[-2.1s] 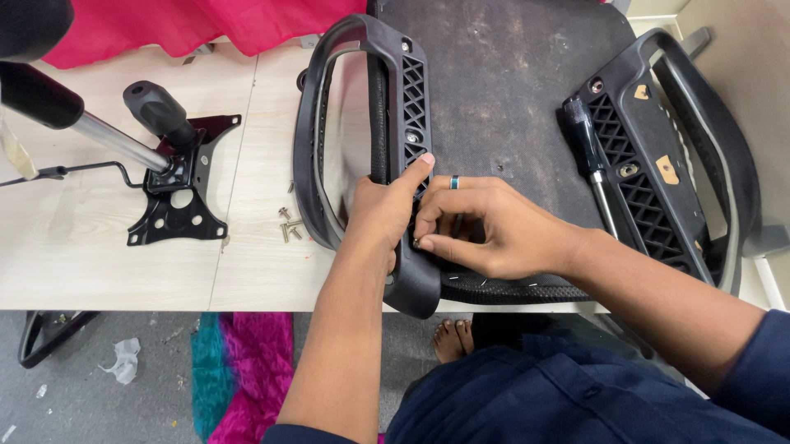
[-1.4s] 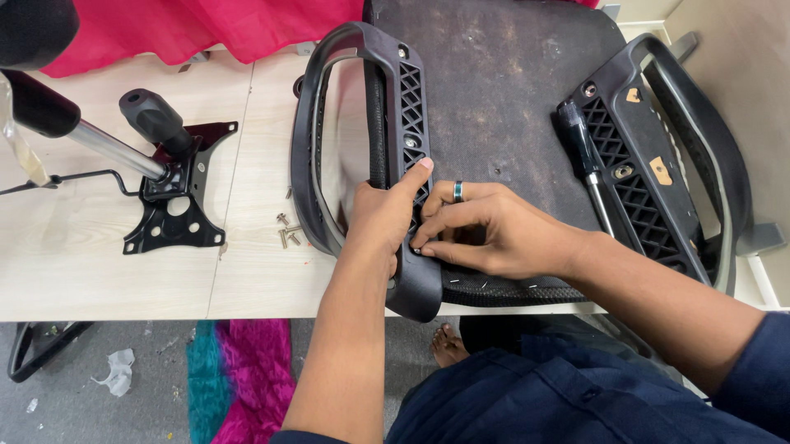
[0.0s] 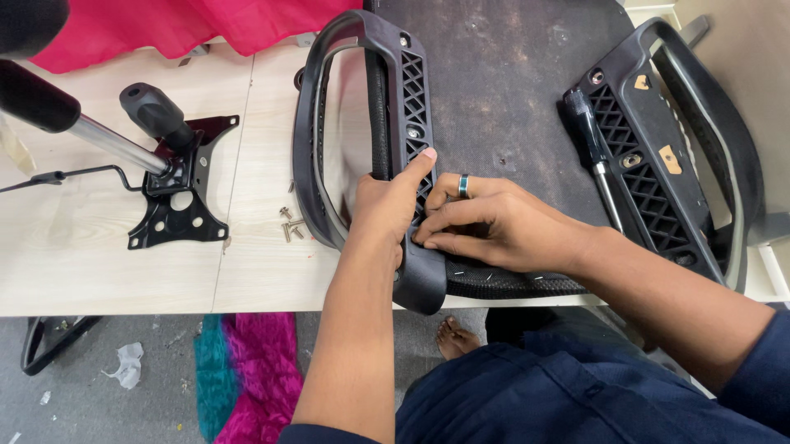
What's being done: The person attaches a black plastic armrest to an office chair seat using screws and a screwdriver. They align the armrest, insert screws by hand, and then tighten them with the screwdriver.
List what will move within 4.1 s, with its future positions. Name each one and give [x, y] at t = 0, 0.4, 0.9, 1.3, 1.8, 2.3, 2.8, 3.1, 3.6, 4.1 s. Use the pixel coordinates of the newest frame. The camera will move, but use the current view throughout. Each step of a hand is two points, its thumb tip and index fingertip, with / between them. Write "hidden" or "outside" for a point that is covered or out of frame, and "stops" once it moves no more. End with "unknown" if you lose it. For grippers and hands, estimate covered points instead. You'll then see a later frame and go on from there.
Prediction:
left hand: [430, 151]/[402, 174] [435, 153]/[431, 175] [437, 151]/[430, 172] [437, 149]/[413, 172] [435, 150]/[413, 173] [435, 152]/[418, 170] [435, 151]/[412, 174] [435, 150]/[406, 174] [436, 150]/[426, 169] [436, 151]/[426, 170]
right hand: [435, 247]/[417, 240] [443, 245]/[435, 236] [439, 246]/[438, 234] [439, 246]/[431, 241] [441, 243]/[432, 238] [439, 246]/[427, 235] [440, 248]/[428, 239] [433, 247]/[436, 232] [440, 248]/[435, 236] [440, 245]/[429, 236]

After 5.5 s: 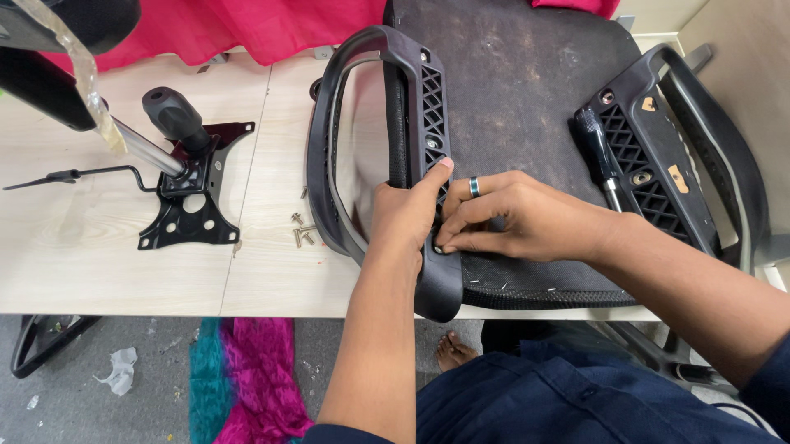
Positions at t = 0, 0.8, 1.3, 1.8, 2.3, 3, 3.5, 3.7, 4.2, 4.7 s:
black-handled screwdriver: [605, 169] [605, 169] [594, 142] [587, 124] [583, 187] [551, 88] [560, 81] [561, 67] [575, 38] [570, 28]
right hand: [452, 253]/[437, 245] [451, 256]/[451, 239] [524, 163]/[531, 127] [570, 157]/[604, 109] [554, 151]/[574, 92] [554, 64]/outside [559, 59]/outside [569, 47]/outside [576, 38]/outside [552, 40]/outside

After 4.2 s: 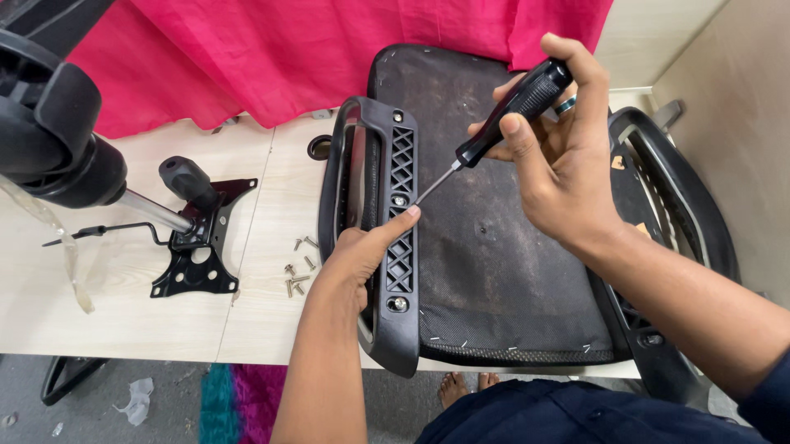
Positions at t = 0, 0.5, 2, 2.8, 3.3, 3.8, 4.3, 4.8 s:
black-handled screwdriver: [494, 130] [480, 127] [440, 124] [421, 119] [458, 101] [476, 107] [469, 108] [473, 115]
left hand: [414, 216]/[406, 242] [414, 216]/[405, 237] [414, 218]/[393, 231] [411, 211]/[396, 227] [417, 211]/[402, 231] [428, 212]/[405, 238] [426, 211]/[400, 232] [426, 214]/[397, 237]
right hand: [507, 121]/[550, 46] [485, 124]/[515, 47] [462, 98]/[450, 33] [451, 108]/[425, 39] [459, 101]/[437, 38] [456, 121]/[436, 56] [472, 108]/[434, 40] [476, 121]/[449, 46]

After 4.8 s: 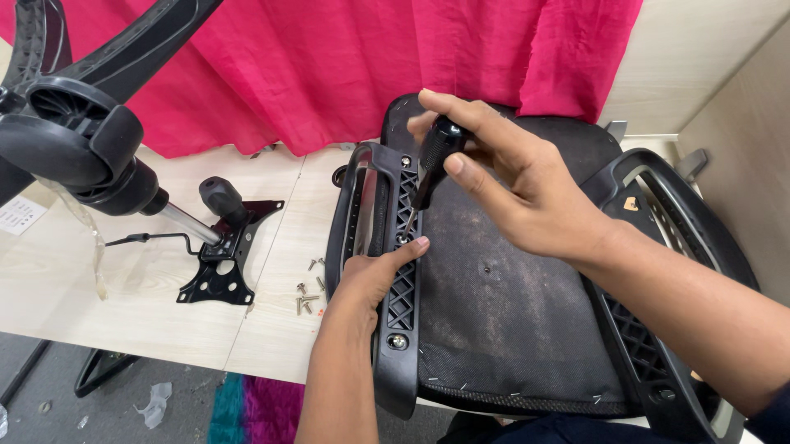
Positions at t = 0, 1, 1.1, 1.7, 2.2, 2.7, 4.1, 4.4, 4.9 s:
black-handled screwdriver: [433, 170] [441, 180] [440, 179] [436, 175] [437, 176] [432, 177] [438, 171] [452, 161] [459, 165]
right hand: [455, 170]/[433, 106] [448, 173]/[431, 131] [460, 164]/[433, 126] [447, 168]/[420, 109] [444, 169]/[420, 117] [439, 171]/[412, 122] [454, 163]/[433, 130] [476, 144]/[465, 120] [459, 155]/[463, 116]

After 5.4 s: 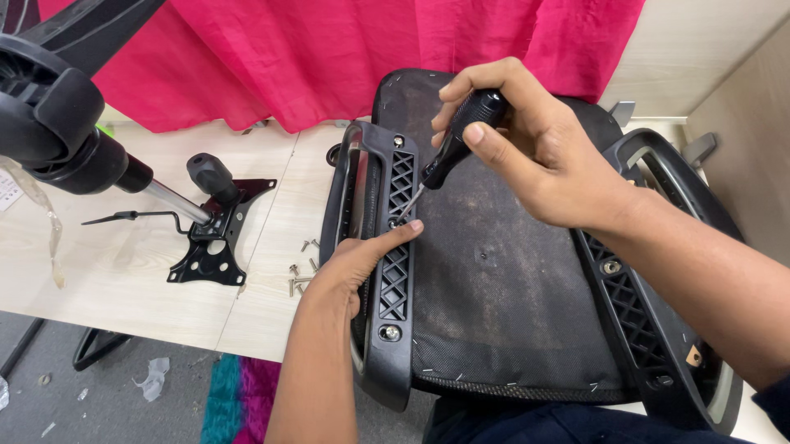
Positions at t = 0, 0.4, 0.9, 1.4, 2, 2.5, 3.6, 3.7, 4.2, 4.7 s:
black-handled screwdriver: [451, 150] [447, 155] [446, 158] [437, 157] [434, 157] [443, 152] [452, 175] [457, 176] [445, 185] [441, 178]
right hand: [465, 136]/[449, 100] [475, 139]/[454, 115] [467, 146]/[443, 112] [451, 145]/[423, 110] [437, 163]/[430, 136] [457, 146]/[442, 117] [470, 181]/[476, 164] [458, 193]/[460, 167] [470, 203]/[443, 167] [455, 196]/[446, 168]

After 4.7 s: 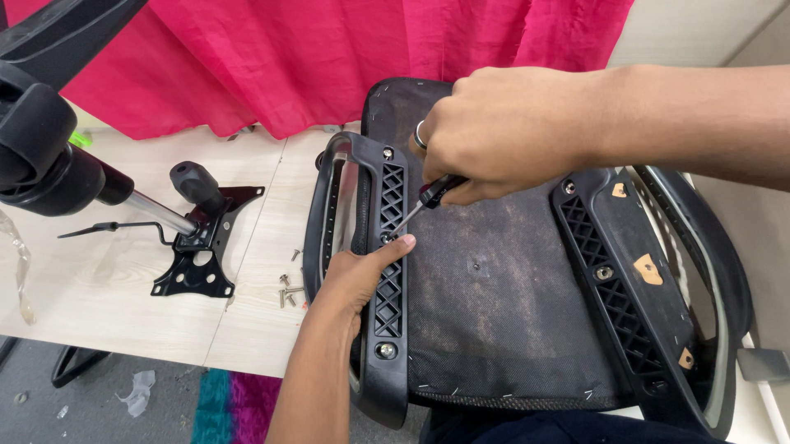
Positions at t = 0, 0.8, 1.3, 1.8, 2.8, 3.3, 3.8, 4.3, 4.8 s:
black-handled screwdriver: [437, 190] [440, 188] [421, 197] [415, 207] [421, 201] [421, 205] [404, 208] [399, 216] [390, 222]
left hand: [411, 242]/[394, 262] [409, 241]/[397, 257] [366, 223]/[392, 245] [374, 213]/[386, 238] [374, 214]/[392, 243] [374, 219]/[379, 234] [388, 240]/[368, 227] [401, 244]/[377, 227] [401, 247]/[359, 230]
right hand: [452, 208]/[442, 180] [469, 186]/[454, 164] [444, 174]/[421, 171] [439, 187]/[425, 179] [435, 215]/[423, 187] [444, 203]/[434, 177] [432, 185]/[433, 168] [441, 189]/[449, 174] [421, 187]/[423, 180]

